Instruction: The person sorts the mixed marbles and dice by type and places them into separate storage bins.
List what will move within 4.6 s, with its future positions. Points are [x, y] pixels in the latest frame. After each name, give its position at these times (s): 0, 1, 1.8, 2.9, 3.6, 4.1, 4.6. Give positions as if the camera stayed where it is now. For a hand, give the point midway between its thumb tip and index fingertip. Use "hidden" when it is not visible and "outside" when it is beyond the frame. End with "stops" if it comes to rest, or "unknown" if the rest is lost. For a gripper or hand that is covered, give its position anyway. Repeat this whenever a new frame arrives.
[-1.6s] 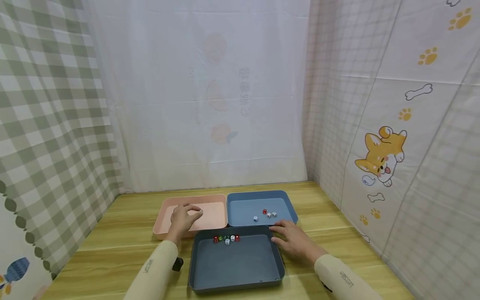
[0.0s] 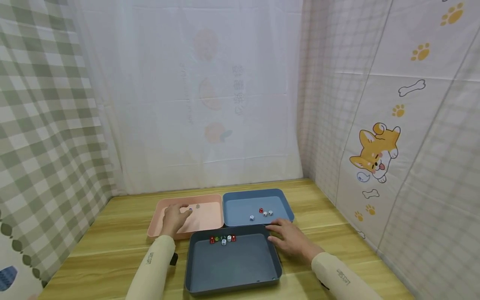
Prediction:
yellow marble: [217, 239] [217, 239] hidden [217, 239] [212, 232] [207, 222] [198, 214]
left hand: [193, 209] [211, 219] [220, 241] [220, 245] [217, 237] [212, 224] [204, 215]

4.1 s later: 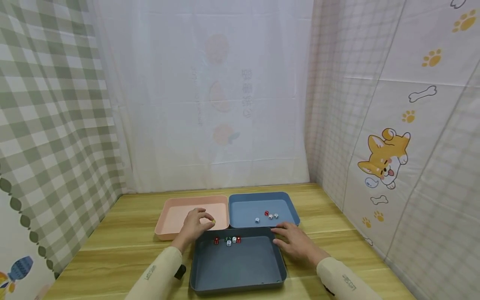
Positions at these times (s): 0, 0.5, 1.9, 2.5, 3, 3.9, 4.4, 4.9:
yellow marble: [214, 221] [206, 212] [198, 211] stops
left hand: [217, 225] [210, 216] [202, 208] [205, 210] [217, 216] [229, 242] stops

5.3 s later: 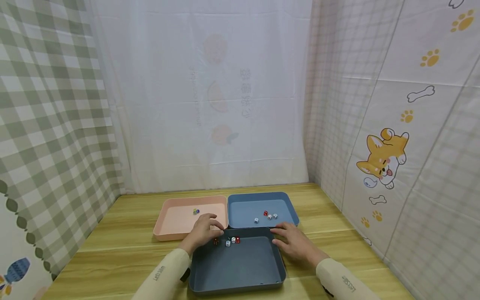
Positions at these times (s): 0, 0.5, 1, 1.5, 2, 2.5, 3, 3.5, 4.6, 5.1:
green marble: [223, 231] [209, 217] [199, 209] stops
left hand: [226, 234] [212, 220] [202, 212] [200, 210] [200, 217] [204, 234] [203, 244] [203, 245] [201, 249] [201, 249]

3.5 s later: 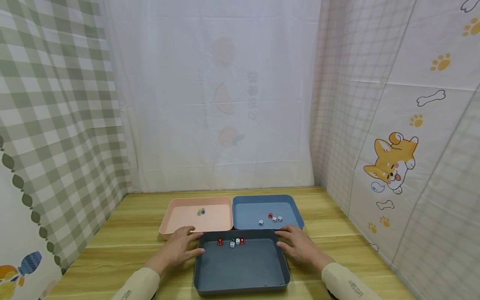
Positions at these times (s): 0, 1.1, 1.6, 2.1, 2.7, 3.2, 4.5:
red die: [220, 242] [220, 242] [220, 242] [220, 242] [220, 242] [219, 241] [224, 230]
right hand: [281, 240] [281, 239] [269, 225] [244, 215] [226, 235] [225, 243] [228, 234]

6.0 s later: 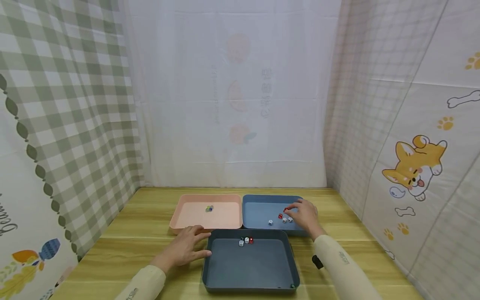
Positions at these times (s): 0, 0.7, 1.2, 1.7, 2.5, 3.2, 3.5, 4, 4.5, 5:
red die: [286, 210] [297, 217] hidden hidden [302, 219] stops
white die: [241, 242] [241, 242] [241, 242] [241, 242] [241, 242] [241, 242] [241, 242] [241, 244] [239, 242] [241, 230]
right hand: [292, 214] [303, 221] [303, 215] [299, 211] [265, 208] [247, 235] [248, 242] [245, 247] [245, 246] [247, 233]

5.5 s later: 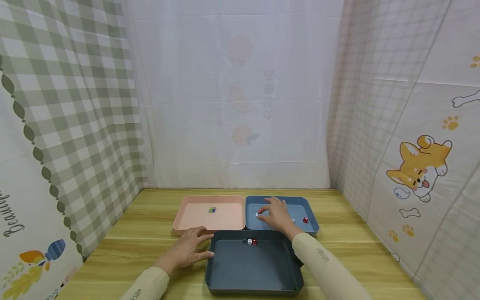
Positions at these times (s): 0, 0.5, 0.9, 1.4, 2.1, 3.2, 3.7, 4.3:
white die: [257, 215] [280, 209] [298, 211] [301, 215] stops
right hand: [263, 219] [287, 212] [304, 214] [306, 214] [297, 208] [257, 233] [259, 245] [257, 241]

